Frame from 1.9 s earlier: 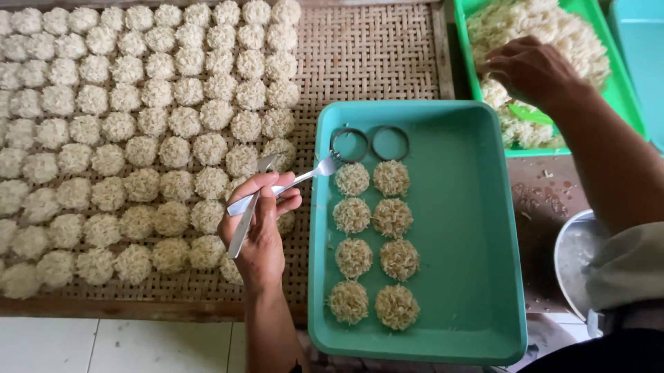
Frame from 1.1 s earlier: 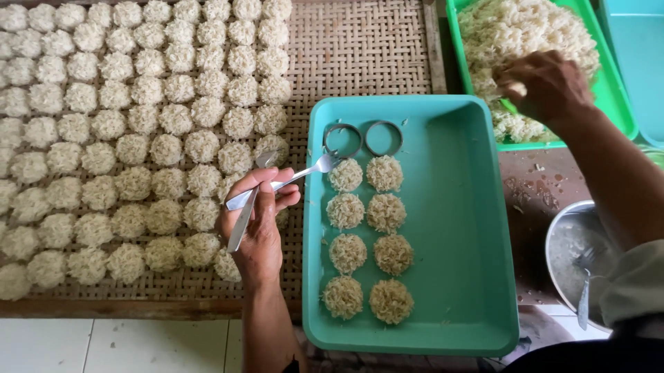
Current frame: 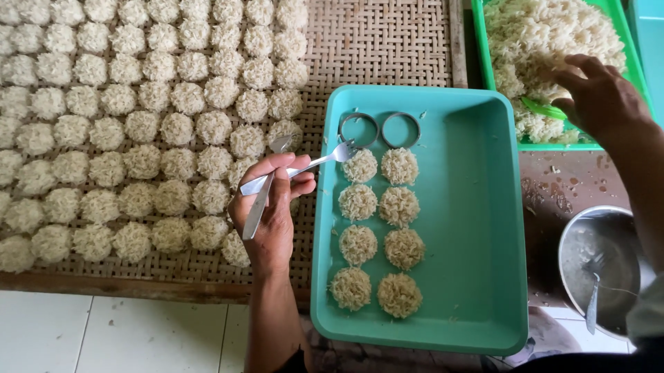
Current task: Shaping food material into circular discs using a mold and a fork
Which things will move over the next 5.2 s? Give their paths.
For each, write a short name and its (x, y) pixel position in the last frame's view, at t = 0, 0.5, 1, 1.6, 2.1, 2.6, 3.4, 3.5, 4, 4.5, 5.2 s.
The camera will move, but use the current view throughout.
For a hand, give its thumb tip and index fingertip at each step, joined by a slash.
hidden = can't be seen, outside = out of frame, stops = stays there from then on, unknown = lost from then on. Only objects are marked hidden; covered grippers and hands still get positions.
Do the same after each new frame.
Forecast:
metal fork: (299, 170) (299, 170) (276, 170) (259, 174) (273, 173) (288, 171) (286, 173) (287, 173) (286, 172) (288, 171) (291, 169)
metal fork: (265, 189) (264, 191) (248, 188) (233, 192) (238, 197) (251, 193) (252, 192) (253, 192) (253, 192) stops
clump of sticky rice: hidden (604, 60) (420, 88) (349, 134) (354, 133) stops
clump of sticky rice: hidden hidden hidden hidden hidden hidden hidden hidden (595, 78) (577, 80) (574, 86)
left hand: (285, 171)/(286, 158) (285, 171)/(288, 158) (261, 172)/(265, 158) (244, 174)/(253, 162) (256, 177)/(258, 160) (270, 176)/(269, 160) (272, 176)/(272, 160) (272, 175)/(272, 161) (271, 174)/(272, 159) (274, 172)/(274, 157) (276, 171)/(277, 158)
right hand: (560, 101)/(552, 75) (601, 58)/(598, 51) (478, 115)/(423, 72) (363, 125)/(359, 118) (516, 47)/(508, 33) (568, 65)/(580, 44) (563, 83)/(570, 71) (555, 90)/(569, 68) (596, 66)/(593, 72) (594, 83)/(604, 75) (557, 102)/(569, 76)

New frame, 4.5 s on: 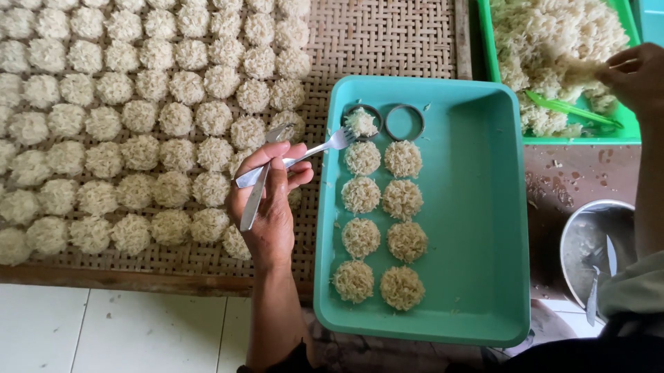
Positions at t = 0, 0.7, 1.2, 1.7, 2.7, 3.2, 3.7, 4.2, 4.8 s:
metal fork: (295, 160) (297, 158) (294, 159) (289, 158) (293, 156) (341, 141) (384, 129) (398, 119) (396, 116)
metal fork: (260, 180) (264, 178) (264, 178) (258, 177) (278, 170) (389, 148) (507, 124) (475, 119) (475, 116)
clump of sticky rice: (583, 72) (580, 77) (605, 58) (417, 116) (404, 115) stops
left hand: (280, 161)/(281, 145) (282, 160)/(283, 146) (283, 161)/(284, 144) (274, 162)/(277, 146) (288, 152)/(295, 135) (394, 149)/(406, 131) (373, 122)/(385, 105) (389, 113)/(400, 97) (388, 110)/(398, 97)
right hand: (600, 74)/(611, 66) (563, 93)/(575, 67) (591, 74)/(614, 77) (427, 110)/(399, 106) (412, 103)/(405, 91) (388, 174)/(385, 169) (531, 99)/(535, 87) (482, 106)/(483, 94) (484, 105)/(485, 95)

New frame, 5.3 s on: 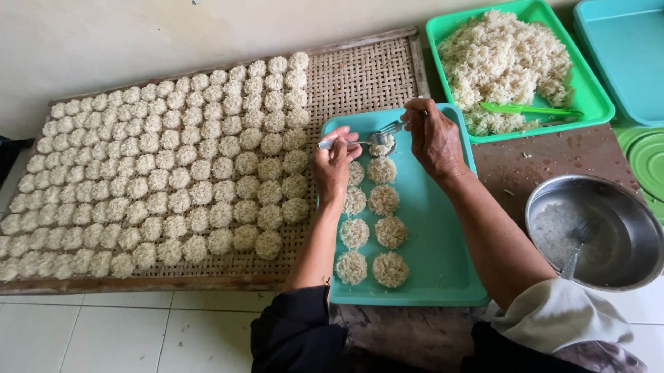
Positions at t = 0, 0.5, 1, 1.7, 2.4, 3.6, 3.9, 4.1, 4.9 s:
metal fork: (350, 142) (352, 142) (350, 142) (330, 144) (334, 142) (320, 145) (331, 147) (333, 147) (344, 149)
metal fork: (406, 121) (417, 121) (413, 122) (403, 122) (391, 127) (382, 127) (393, 120) (395, 130) (396, 133)
left hand: (341, 140)/(346, 128) (341, 139)/(346, 128) (337, 140)/(343, 129) (320, 142)/(325, 130) (323, 141)/(330, 130) (309, 145)/(313, 133) (320, 146)/(325, 135) (321, 144)/(327, 134) (333, 146)/(338, 136)
right hand: (413, 113)/(409, 109) (425, 108)/(421, 104) (426, 105)/(419, 102) (419, 107)/(414, 107) (402, 109)/(400, 109) (386, 117)/(382, 118) (403, 106)/(395, 109) (408, 112)/(402, 117) (409, 115)/(407, 118)

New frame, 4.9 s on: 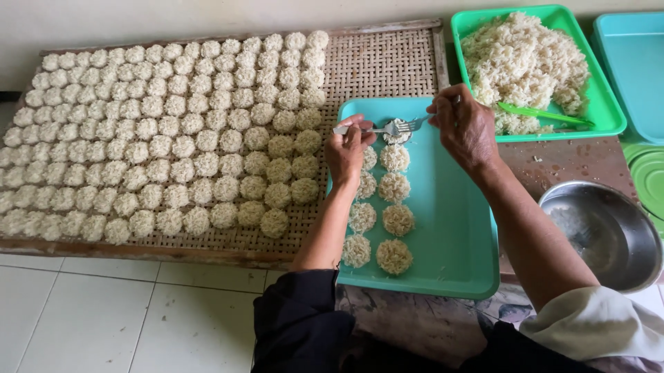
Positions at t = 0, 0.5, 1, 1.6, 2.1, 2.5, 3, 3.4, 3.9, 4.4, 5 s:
metal fork: (365, 131) (355, 126) (357, 126) (350, 120) (345, 121) (345, 121) (345, 123) (343, 124) (348, 125) (363, 131) (357, 131)
left hand: (355, 126)/(361, 117) (342, 124)/(349, 113) (344, 124)/(351, 114) (338, 117)/(345, 106) (330, 121)/(335, 108) (329, 122)/(334, 109) (332, 121)/(336, 109) (329, 122)/(334, 109) (334, 124)/(340, 111) (349, 126)/(356, 116) (344, 130)/(351, 119)
right hand: (440, 101)/(438, 104) (451, 91)/(446, 99) (452, 95)/(442, 101) (447, 98)/(438, 102) (432, 93)/(423, 101) (437, 96)/(428, 101) (438, 102)/(428, 109) (431, 105)/(420, 109) (453, 93)/(442, 98) (447, 99)/(435, 104) (446, 105)/(435, 109)

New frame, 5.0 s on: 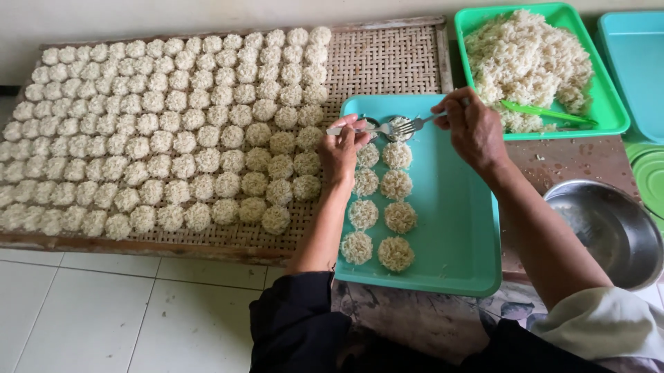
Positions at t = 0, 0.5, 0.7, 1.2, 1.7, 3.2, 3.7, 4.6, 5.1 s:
metal fork: (360, 130) (360, 128) (362, 129) (359, 126) (365, 128) (328, 134) (331, 131) (338, 133) (340, 131)
metal fork: (430, 118) (431, 120) (431, 115) (441, 111) (429, 114) (393, 114) (387, 116) (401, 113) (403, 104)
left hand: (347, 128)/(354, 117) (348, 126)/(355, 115) (349, 128)/(356, 117) (346, 125)/(353, 115) (352, 125)/(358, 115) (315, 132)/(319, 121) (320, 130)/(324, 120) (327, 131)/(331, 121) (331, 128)/(336, 117)
right hand: (449, 104)/(439, 108) (450, 105)/(440, 111) (449, 101)/(437, 105) (458, 100)/(449, 103) (446, 105)/(438, 107) (406, 96)/(398, 103) (397, 102)/(391, 107) (411, 96)/(403, 101) (411, 94)/(403, 97)

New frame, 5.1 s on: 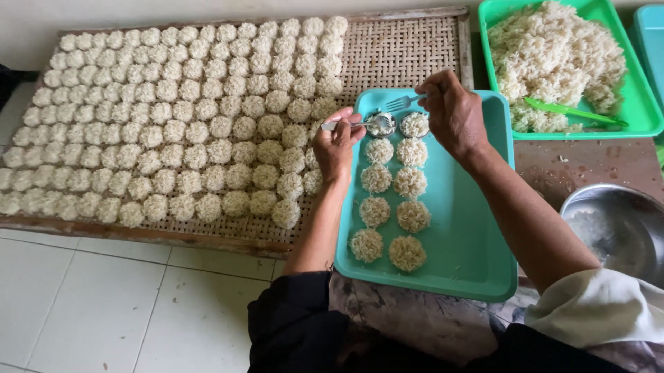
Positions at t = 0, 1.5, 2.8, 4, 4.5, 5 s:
metal fork: (353, 124) (322, 119) (326, 126) (334, 131) (327, 128) (339, 126)
metal fork: (419, 97) (395, 98) (401, 104) (400, 108) (397, 103) (407, 98)
left hand: (343, 121)/(349, 110) (307, 120)/(307, 108) (317, 125)/(319, 111) (326, 129)/(330, 118) (317, 127)/(319, 115) (332, 123)/(334, 113)
right hand: (429, 87)/(420, 90) (412, 76)/(408, 83) (419, 80)/(414, 87) (420, 90)/(408, 96) (415, 84)/(414, 89) (430, 78)/(423, 84)

